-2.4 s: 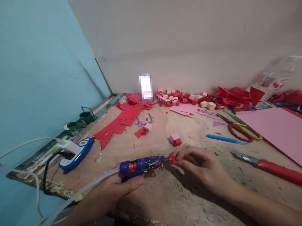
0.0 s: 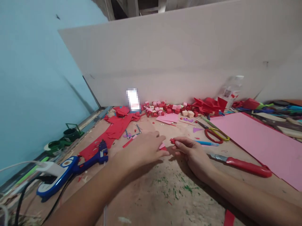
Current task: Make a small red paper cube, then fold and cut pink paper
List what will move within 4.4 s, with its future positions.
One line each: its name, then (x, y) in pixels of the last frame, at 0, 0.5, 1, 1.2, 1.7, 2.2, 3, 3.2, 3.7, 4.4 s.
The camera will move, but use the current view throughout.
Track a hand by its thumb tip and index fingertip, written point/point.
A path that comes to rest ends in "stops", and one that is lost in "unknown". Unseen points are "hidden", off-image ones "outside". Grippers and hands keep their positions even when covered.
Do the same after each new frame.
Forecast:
small folded red paper piece: (173, 141) (172, 142) (170, 144) (170, 144) (171, 144) (173, 142) (172, 144) (172, 145) (171, 147) (169, 148)
left hand: (168, 153)/(166, 145) (164, 145)/(164, 144) (167, 145)/(169, 143) (166, 144)/(169, 143) (164, 148)/(168, 148) (171, 148)/(170, 145) (165, 149)/(167, 143) (164, 149)/(167, 145) (164, 150)/(168, 148) (165, 151)/(171, 149)
right hand: (174, 141)/(174, 141) (172, 143)/(173, 142) (174, 145)/(171, 147) (174, 145)/(172, 147) (174, 145)/(172, 146) (173, 143)/(175, 143) (174, 144)/(175, 145) (174, 145)/(174, 146) (174, 148)/(173, 150) (173, 149)/(172, 153)

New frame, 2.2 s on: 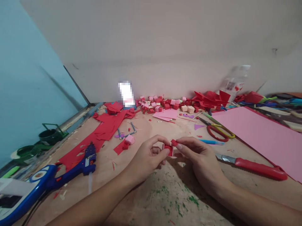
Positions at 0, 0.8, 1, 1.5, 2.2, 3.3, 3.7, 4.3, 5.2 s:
small folded red paper piece: (174, 143) (173, 147) (172, 147) (171, 150) (169, 151) (170, 148) (170, 148) (171, 150) (171, 148)
pink and red paper cube figure: (168, 150) (162, 147) (162, 147) (165, 149) (167, 152) (168, 144) (167, 146) stops
left hand: (171, 151)/(170, 147) (164, 152)/(166, 145) (162, 152)/(166, 147) (162, 153)/(167, 151) (164, 155)/(171, 152) (168, 147)/(166, 145) (168, 152)/(171, 147) stops
right hand: (175, 145)/(176, 144) (176, 147)/(176, 147) (175, 147)/(174, 149) (175, 151)/(173, 154) (174, 153)/(172, 158) (169, 153)/(167, 145) (171, 153)/(167, 146) (170, 153)/(167, 148) (171, 152)/(167, 146)

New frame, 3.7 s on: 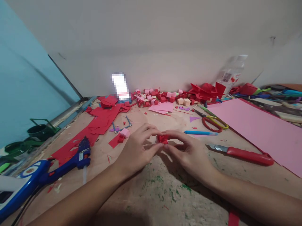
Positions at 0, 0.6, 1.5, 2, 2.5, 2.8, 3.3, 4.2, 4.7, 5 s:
right hand: (165, 145)/(162, 139) (165, 145)/(162, 140) (165, 144)/(162, 138) (165, 144)/(160, 134) (167, 144)/(161, 139) (164, 143)/(160, 138) (163, 141)/(160, 139) (162, 138)/(156, 139) (161, 146)/(159, 131) (162, 144)/(160, 135)

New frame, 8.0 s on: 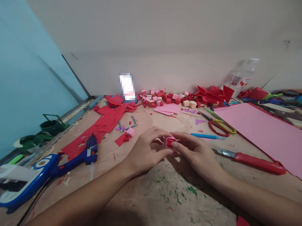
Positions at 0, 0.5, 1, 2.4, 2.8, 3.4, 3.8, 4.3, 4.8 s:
small folded red paper piece: hidden hidden hidden (171, 152) (167, 153) (171, 180) (170, 184) stops
pink and red paper cube figure: (170, 142) (169, 144) (170, 142) (167, 144) (162, 146) (167, 166) (166, 170) stops
blue pen: (204, 136) (204, 136) (204, 136) (204, 136) (204, 136) (201, 135) (192, 141) (185, 141) (202, 123)
clear pen cap: (221, 138) (221, 138) (221, 138) (221, 138) (221, 138) (191, 144) (170, 149) (164, 147) (155, 142)
left hand: (171, 149)/(174, 140) (166, 145)/(173, 144) (171, 150)/(174, 139) (167, 146)/(169, 143) (161, 149)/(165, 150) (164, 174)/(170, 170) (171, 151)/(169, 143) (171, 150)/(160, 162) (165, 143)/(149, 153)
right hand: (170, 142)/(167, 137) (168, 145)/(164, 140) (169, 144)/(167, 138) (168, 147)/(166, 139) (167, 147)/(164, 142) (199, 137)/(199, 138) (182, 138)/(189, 140) (182, 140)/(180, 140) (195, 122)/(197, 125)

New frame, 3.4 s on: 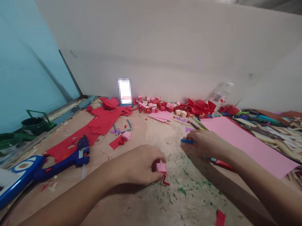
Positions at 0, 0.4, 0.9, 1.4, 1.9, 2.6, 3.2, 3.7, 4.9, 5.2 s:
small folded red paper piece: (165, 182) (164, 185) (164, 185) (164, 185) (164, 185) (163, 170) hidden hidden hidden hidden
pink and red paper cube figure: (161, 169) (160, 172) (160, 172) (160, 172) (160, 172) (160, 159) (158, 150) stops
blue pen: (191, 141) (185, 145) (180, 145) (193, 131) (182, 140) (187, 141) (181, 153) (178, 154) stops
clear pen cap: (183, 149) (165, 152) (160, 150) (151, 146) hidden hidden hidden hidden hidden hidden
left hand: (159, 176)/(164, 173) (166, 154)/(164, 147) (167, 153)/(157, 164) (162, 147)/(148, 156) (158, 168)/(157, 154) (160, 163)/(164, 162) (158, 154)/(162, 149) stops
right hand: (189, 143)/(188, 144) (177, 143)/(182, 145) (177, 144)/(174, 144) (188, 130)/(189, 132) (174, 138)/(177, 138) (175, 137)/(176, 138) (169, 152)/(167, 150) (167, 153)/(165, 154) stops

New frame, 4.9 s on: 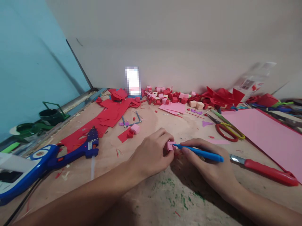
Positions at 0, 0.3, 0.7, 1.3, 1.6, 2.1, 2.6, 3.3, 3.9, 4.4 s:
pink and red paper cube figure: (171, 146) (171, 146) (171, 146) (171, 146) (171, 146) (171, 146) (171, 146) (175, 152) stops
blue pen: (199, 153) (198, 152) (199, 152) (199, 154) (197, 154) (198, 154) (201, 152) (207, 141) (199, 147) (198, 147)
left hand: (171, 149)/(175, 146) (170, 149)/(175, 146) (170, 149)/(175, 146) (171, 150)/(175, 146) (170, 150)/(175, 146) (170, 149)/(175, 146) (172, 147)/(175, 145) (157, 138)/(160, 135) (169, 141)/(170, 142) (173, 145)/(176, 146)
right hand: (182, 149)/(181, 150) (183, 149)/(181, 151) (183, 149)/(182, 151) (184, 151)/(181, 151) (182, 151)/(179, 153) (182, 151)/(180, 153) (186, 148)/(183, 148) (192, 136)/(190, 137) (192, 146)/(185, 146) (189, 147)/(183, 145)

